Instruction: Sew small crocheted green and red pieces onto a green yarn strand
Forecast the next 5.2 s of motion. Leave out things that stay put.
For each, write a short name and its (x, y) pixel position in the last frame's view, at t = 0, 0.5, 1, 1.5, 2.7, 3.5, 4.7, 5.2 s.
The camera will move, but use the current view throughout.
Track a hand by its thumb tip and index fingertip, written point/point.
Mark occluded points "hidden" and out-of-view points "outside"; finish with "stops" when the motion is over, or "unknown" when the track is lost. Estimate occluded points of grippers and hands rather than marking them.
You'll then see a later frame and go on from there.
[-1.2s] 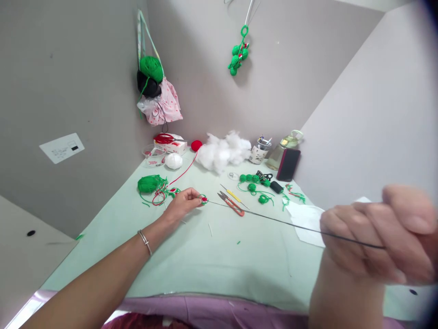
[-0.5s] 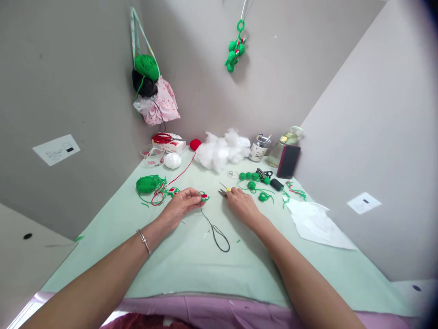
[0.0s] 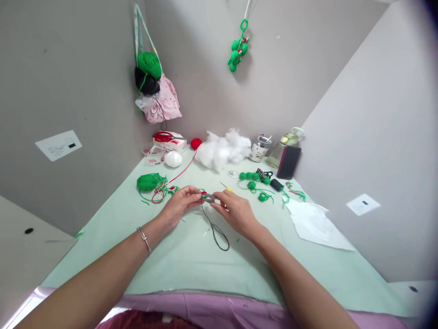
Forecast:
orange thread snips: (216, 200) (217, 198) (216, 199) (217, 200) (214, 200) (215, 200) (239, 216) (239, 216)
crocheted watermelon slice: (203, 195) (204, 194) (205, 193) (205, 195) (206, 196) (206, 196) (208, 187) (208, 187)
left hand: (204, 195)/(201, 195) (203, 195)/(199, 195) (204, 195)/(200, 195) (205, 196)/(201, 195) (206, 197)/(203, 195) (205, 200)/(204, 196) (184, 183)/(184, 178) (213, 231)/(206, 222)

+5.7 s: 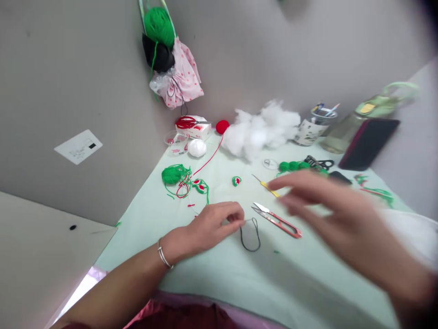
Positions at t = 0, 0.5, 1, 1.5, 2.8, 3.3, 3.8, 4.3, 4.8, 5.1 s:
crocheted watermelon slice with green tail: (203, 188) (203, 188) (203, 188) (202, 188) (242, 210) (244, 210) (246, 213) (246, 207) (249, 207) (251, 211)
needle with black yarn: (249, 234) (248, 234) (261, 234) (332, 258) (267, 245) stops
left hand: (241, 222)/(240, 225) (242, 218)/(247, 203) (234, 224)/(235, 220) (200, 191)/(202, 190) (247, 207)/(242, 200) (247, 206)/(243, 201) (247, 210)/(249, 197) (230, 191)/(231, 184) (249, 210)/(251, 206) (250, 213)/(252, 210)

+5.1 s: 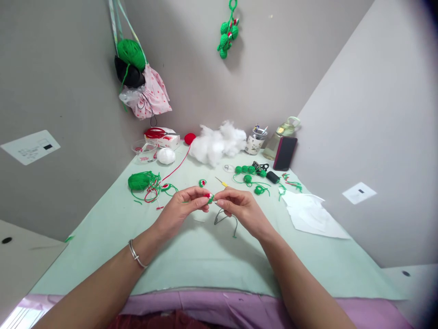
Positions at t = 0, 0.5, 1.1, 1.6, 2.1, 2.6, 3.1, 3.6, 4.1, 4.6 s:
crocheted watermelon slice with green tail: (209, 198) (210, 199) (210, 202) (215, 218) (214, 215) (214, 215) (214, 215) (207, 198) stops
needle with black yarn: (221, 218) (207, 228) (186, 245) (192, 240) (243, 197) (258, 193) (263, 194) (215, 202) (211, 201) (211, 200)
left hand: (208, 198)/(211, 197) (209, 199)/(210, 197) (210, 201)/(209, 199) (218, 220)/(214, 216) (215, 214)/(211, 212) (215, 214)/(211, 213) (215, 214)/(210, 213) (207, 201)/(204, 197) stops

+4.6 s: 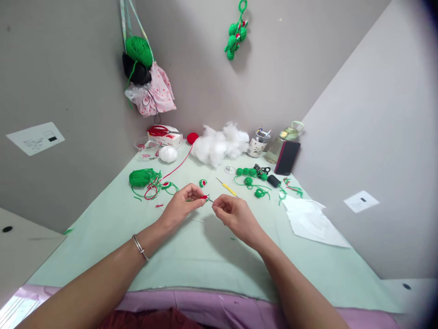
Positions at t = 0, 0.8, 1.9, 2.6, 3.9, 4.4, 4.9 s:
crocheted watermelon slice with green tail: (205, 197) (208, 202) (213, 208) (213, 209) (210, 198) stops
needle with black yarn: (211, 200) (210, 206) (220, 202) (249, 197) (216, 208) (214, 210) (215, 211)
left hand: (206, 200)/(203, 196) (202, 204)/(207, 204) (213, 209)/(210, 207) (213, 212)/(211, 208) (210, 199)/(208, 203) stops
right hand: (217, 210)/(216, 214) (210, 207)/(213, 212) (231, 189)/(232, 191) (284, 179)/(296, 184) (223, 195)/(223, 198) (222, 200)/(221, 206) (220, 202)/(220, 207)

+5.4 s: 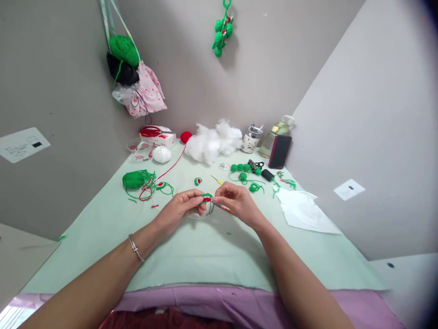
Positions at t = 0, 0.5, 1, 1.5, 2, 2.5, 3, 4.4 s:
crocheted watermelon slice with green tail: (207, 197) (208, 199) (201, 196) (202, 199) (199, 193) (203, 194) (203, 196) (209, 204)
needle with black yarn: (211, 207) (209, 214) (205, 216) (204, 218) (264, 201) (208, 206) (208, 207) (209, 214)
left hand: (205, 198)/(209, 203) (206, 200)/(208, 203) (205, 198)/(202, 199) (208, 202)/(202, 203) (199, 194)/(196, 195) (202, 195)/(200, 196) (204, 199)/(200, 201) (209, 206)/(208, 205)
right hand: (213, 199)/(217, 201) (212, 200)/(216, 202) (208, 202)/(204, 203) (210, 202)/(208, 208) (325, 179)/(324, 190) (215, 199)/(212, 203) (215, 202)/(212, 207) (211, 199)/(213, 204)

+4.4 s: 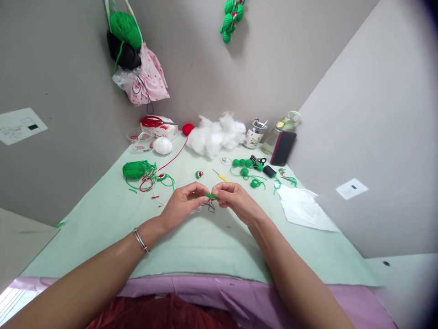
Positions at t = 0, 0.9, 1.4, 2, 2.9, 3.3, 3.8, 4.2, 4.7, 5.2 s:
crocheted watermelon slice with green tail: (211, 196) (213, 202) (208, 192) (206, 188) (204, 188) (206, 189) (208, 194) (208, 194) (207, 191) (203, 193)
needle with black yarn: (211, 207) (245, 185) (207, 199) (219, 188) (211, 200) (212, 199) (212, 203) (211, 204) (211, 205) (208, 208)
left hand: (211, 199)/(210, 197) (210, 201)/(209, 201) (208, 193)/(207, 192) (204, 189)/(203, 187) (203, 188)/(202, 187) (204, 190)/(204, 187) (205, 194)/(208, 191) (206, 193)/(208, 190) (206, 191)/(205, 188) (207, 193)/(202, 190)
right hand: (213, 192)/(215, 197) (274, 165)/(279, 170) (214, 195)/(211, 194) (233, 183)/(224, 176) (221, 189)/(217, 196) (222, 189)/(217, 196) (219, 193)/(213, 194) (215, 192)/(214, 195) (213, 191)/(210, 190) (215, 195)/(206, 195)

